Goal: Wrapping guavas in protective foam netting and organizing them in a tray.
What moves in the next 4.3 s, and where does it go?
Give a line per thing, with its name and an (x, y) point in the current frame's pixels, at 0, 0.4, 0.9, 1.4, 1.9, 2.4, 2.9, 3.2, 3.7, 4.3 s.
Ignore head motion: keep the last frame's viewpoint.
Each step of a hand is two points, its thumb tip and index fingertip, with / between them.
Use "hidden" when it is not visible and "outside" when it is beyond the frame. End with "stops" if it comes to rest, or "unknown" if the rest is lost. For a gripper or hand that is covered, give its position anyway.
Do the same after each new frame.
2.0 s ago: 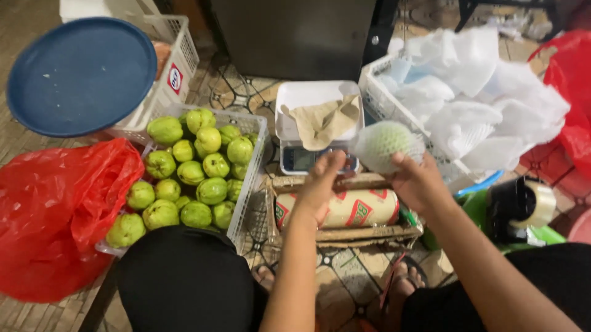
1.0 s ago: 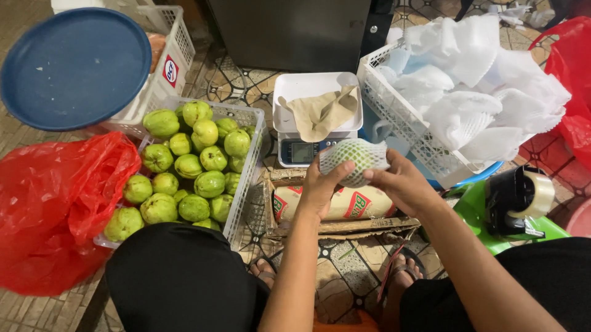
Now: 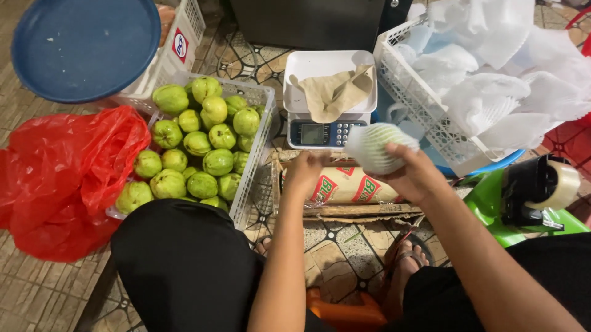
guava in white foam net: (380, 148) (390, 140) (395, 143) (361, 204) (373, 201) (388, 180) (395, 174) (420, 150) (428, 140) (415, 149)
left hand: (326, 162)/(323, 162) (338, 188)/(335, 184) (328, 193)/(328, 192) (325, 169)/(329, 176) (325, 166)/(327, 168) (315, 178)/(318, 171) (308, 167)/(310, 165) (309, 137)/(312, 135) (357, 140)/(355, 140) (381, 125)/(385, 129)
right hand: (385, 143)/(383, 134) (405, 133)/(392, 125) (399, 132)/(397, 125) (354, 223)/(360, 189) (360, 213)/(380, 185) (388, 179)/(396, 180) (392, 168)/(397, 171) (424, 147)/(425, 148) (440, 144)/(422, 126) (426, 150)/(410, 131)

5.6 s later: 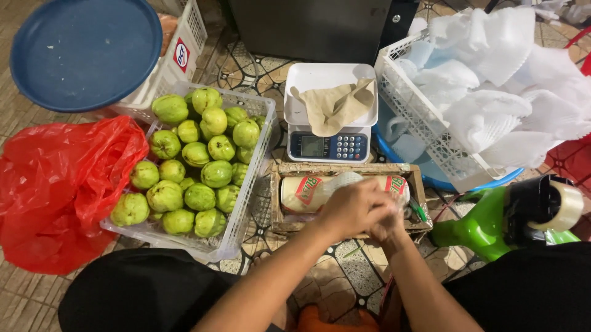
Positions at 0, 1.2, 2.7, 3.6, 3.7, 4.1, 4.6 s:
guava in white foam net: (345, 184) (348, 200) (356, 202) (348, 209) (350, 209) (354, 222) (352, 249)
sheet of clear cling film: (349, 184) (341, 200) (357, 202) (351, 208) (354, 209) (351, 219) (345, 241)
left hand: (393, 211)/(389, 211) (368, 210)/(365, 226) (357, 183)/(338, 201) (341, 194)/(333, 202) (335, 190)/(335, 212) (351, 196)/(342, 214) (349, 236)/(341, 243)
right hand: (386, 186)/(368, 190) (359, 187)/(367, 196) (361, 211)/(353, 210) (357, 202)/(357, 194) (355, 208)/(359, 193) (367, 232)/(369, 223) (403, 225)/(418, 215)

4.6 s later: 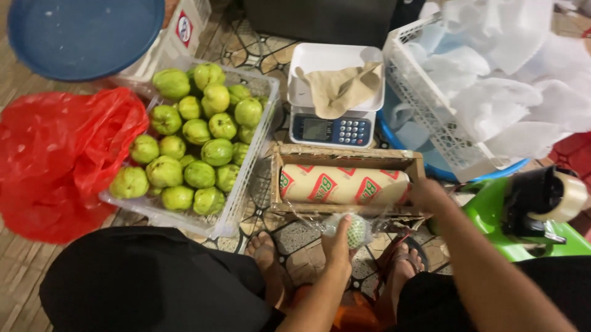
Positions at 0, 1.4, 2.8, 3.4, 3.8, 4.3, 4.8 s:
guava in white foam net: (350, 231) (355, 239) (368, 254) (399, 286) (394, 235) (387, 162) (354, 143)
green-handled knife: hidden (359, 203) (381, 201) (428, 172) (424, 161) (424, 173) (424, 193)
sheet of clear cling film: (344, 222) (351, 227) (359, 241) (396, 277) (399, 233) (382, 150) (354, 139)
left hand: (348, 217)/(340, 225) (352, 222)/(334, 234) (358, 237)/(352, 249) (402, 274)/(402, 259) (390, 220)/(388, 208) (376, 148)/(377, 144) (377, 148)/(346, 129)
right hand: (402, 211)/(418, 201) (368, 210)/(359, 198) (390, 202)/(381, 193) (443, 179)/(438, 176) (438, 178)/(448, 180) (413, 189)/(414, 160) (368, 156)/(338, 149)

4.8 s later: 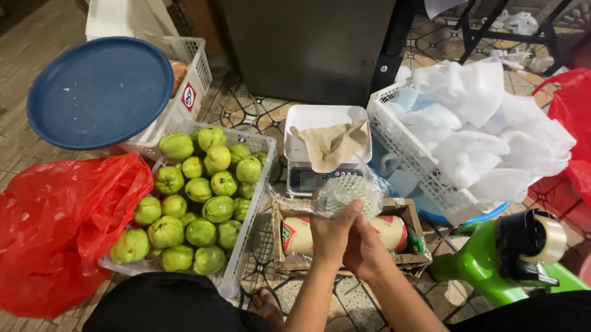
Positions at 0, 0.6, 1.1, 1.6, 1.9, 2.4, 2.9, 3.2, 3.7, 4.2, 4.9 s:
guava in white foam net: (348, 197) (363, 199) (349, 210) (350, 211) (354, 207) (344, 215) (339, 223) (342, 226) (346, 239) (338, 227) (350, 233)
sheet of clear cling film: (347, 194) (360, 199) (337, 216) (341, 213) (347, 207) (340, 211) (336, 215) (340, 218) (346, 237) (335, 223) (347, 231)
left hand: (370, 203)/(340, 185) (331, 192)/(332, 198) (318, 195)/(317, 196) (345, 207)/(337, 206) (337, 189)/(330, 199) (327, 178)/(329, 187) (335, 175)/(338, 179) (332, 167)/(331, 171) (307, 205)/(317, 208) (307, 181)/(311, 181) (316, 194)/(325, 195)
right hand: (362, 210)/(333, 203) (370, 207)/(369, 179) (344, 234)/(355, 191) (331, 233)/(346, 188) (338, 229)/(355, 190) (339, 238)/(350, 195) (337, 241)/(336, 205) (347, 236)/(336, 201) (367, 226)/(323, 222) (352, 238)/(341, 204) (369, 216)/(320, 210)

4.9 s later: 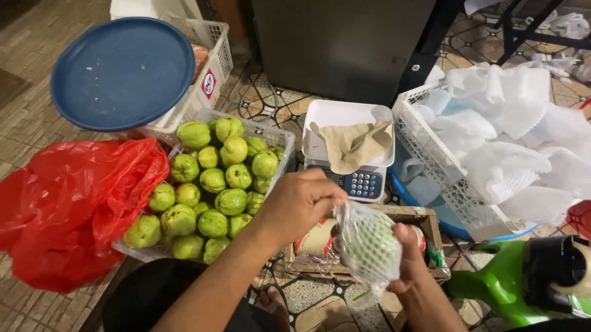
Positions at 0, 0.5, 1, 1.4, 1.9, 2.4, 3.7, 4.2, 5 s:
guava in white foam net: (370, 244) (384, 228) (376, 202) (382, 230) (364, 230) (376, 243) (577, 216) (549, 238) (503, 245)
sheet of clear cling film: (368, 242) (382, 224) (374, 200) (381, 227) (364, 228) (376, 240) (577, 216) (549, 238) (503, 245)
left hand: (336, 200)/(346, 202) (358, 182)/(364, 174) (345, 175)/(350, 164) (358, 181)/(376, 180) (369, 193)/(375, 179) (378, 207)/(387, 187) (546, 225)/(564, 208) (546, 239)/(538, 244) (516, 243)/(475, 250)
right hand: (394, 230)/(339, 216) (441, 207)/(383, 182) (357, 229)/(399, 183) (391, 214)/(374, 183) (387, 217)/(363, 188) (393, 216)/(372, 194) outside (547, 293)/(538, 296) (546, 289)/(537, 291)

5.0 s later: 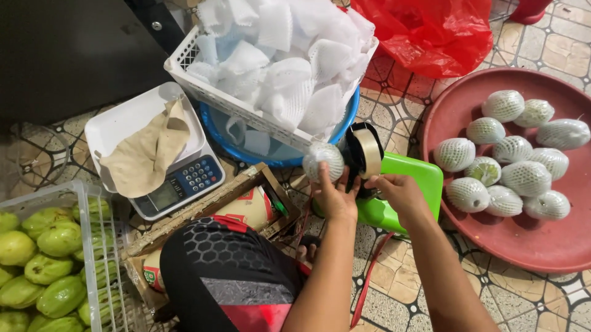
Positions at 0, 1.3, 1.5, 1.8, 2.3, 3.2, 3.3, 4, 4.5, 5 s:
guava in white foam net: (323, 162) (324, 126) (349, 125) (349, 149) (276, 202) (190, 221) (175, 227) (144, 256) (203, 231) (197, 206)
sheet of clear cling film: (323, 162) (324, 125) (349, 124) (351, 147) (279, 200) (193, 221) (178, 226) (147, 255) (204, 230) (197, 206)
left hand: (322, 161)/(314, 176) (331, 124)/(306, 137) (356, 129)/(316, 116) (371, 176)/(321, 107) (308, 240)/(255, 173) (185, 242)/(175, 187) (164, 248)/(159, 191) (120, 293)/(136, 211) (119, 308)/(150, 220) (145, 302)/(80, 169)
right hand: (369, 176)/(369, 178) (376, 201)/(372, 215) (374, 201)/(373, 213) (381, 210)/(379, 220) (334, 224)/(345, 235) (252, 211)/(293, 229) (231, 216)/(280, 234) (206, 251)/(261, 164) (270, 201)/(258, 185) (205, 261)/(189, 161)

